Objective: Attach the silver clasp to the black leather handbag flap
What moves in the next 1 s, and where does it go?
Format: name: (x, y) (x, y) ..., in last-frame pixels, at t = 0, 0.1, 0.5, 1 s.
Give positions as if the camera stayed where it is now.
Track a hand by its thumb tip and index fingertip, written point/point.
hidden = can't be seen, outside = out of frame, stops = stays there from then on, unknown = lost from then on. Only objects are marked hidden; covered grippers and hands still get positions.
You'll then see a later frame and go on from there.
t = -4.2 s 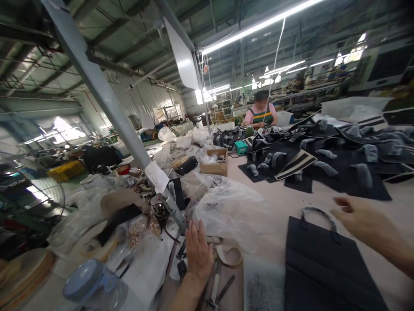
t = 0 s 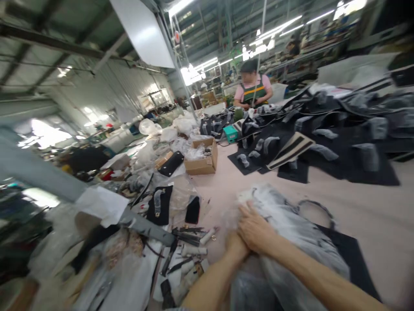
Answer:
large translucent plastic bag with white contents: (290, 235) (285, 229) (271, 215) (266, 212)
right hand: (233, 233)/(238, 231) (232, 235)/(247, 234) (236, 242)/(246, 246) (234, 239)/(244, 243)

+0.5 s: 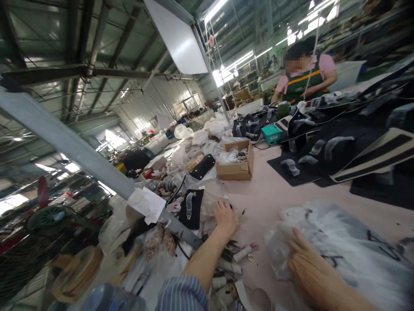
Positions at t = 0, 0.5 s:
large translucent plastic bag with white contents: (343, 251) (333, 243)
left hand: (239, 217)/(228, 204) (224, 217)/(222, 199)

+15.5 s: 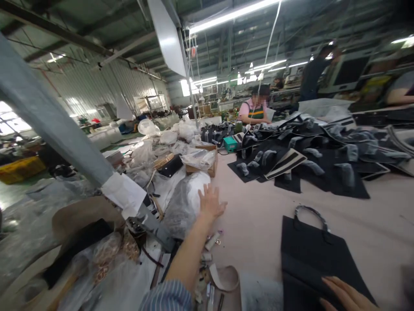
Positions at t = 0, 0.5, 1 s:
large translucent plastic bag with white contents: (186, 206) (192, 198) (191, 204)
left hand: (226, 206)/(219, 192) (210, 203)/(211, 192) (218, 237)/(216, 231)

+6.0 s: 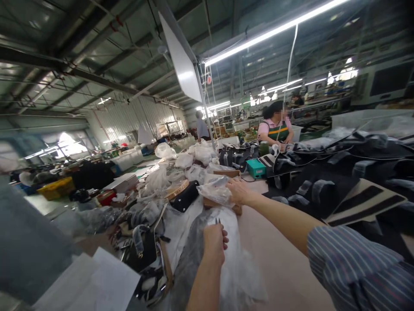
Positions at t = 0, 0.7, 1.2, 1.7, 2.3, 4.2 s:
small clear plastic bag of parts: (216, 190) (217, 188) (219, 188) (219, 185) (222, 183) (233, 193)
small pink thread snips: (218, 223) (223, 212) (223, 211) (220, 202) (224, 191) hidden
left hand: (221, 227)/(223, 228) (226, 215)/(227, 216) (223, 204)/(226, 203) (223, 198)/(224, 199) (226, 189)/(225, 186) (265, 273)/(260, 260)
right hand: (229, 198)/(227, 190) (227, 198)/(231, 194) (229, 196)/(231, 193) (232, 192)/(231, 191) (235, 189)/(232, 188) unknown

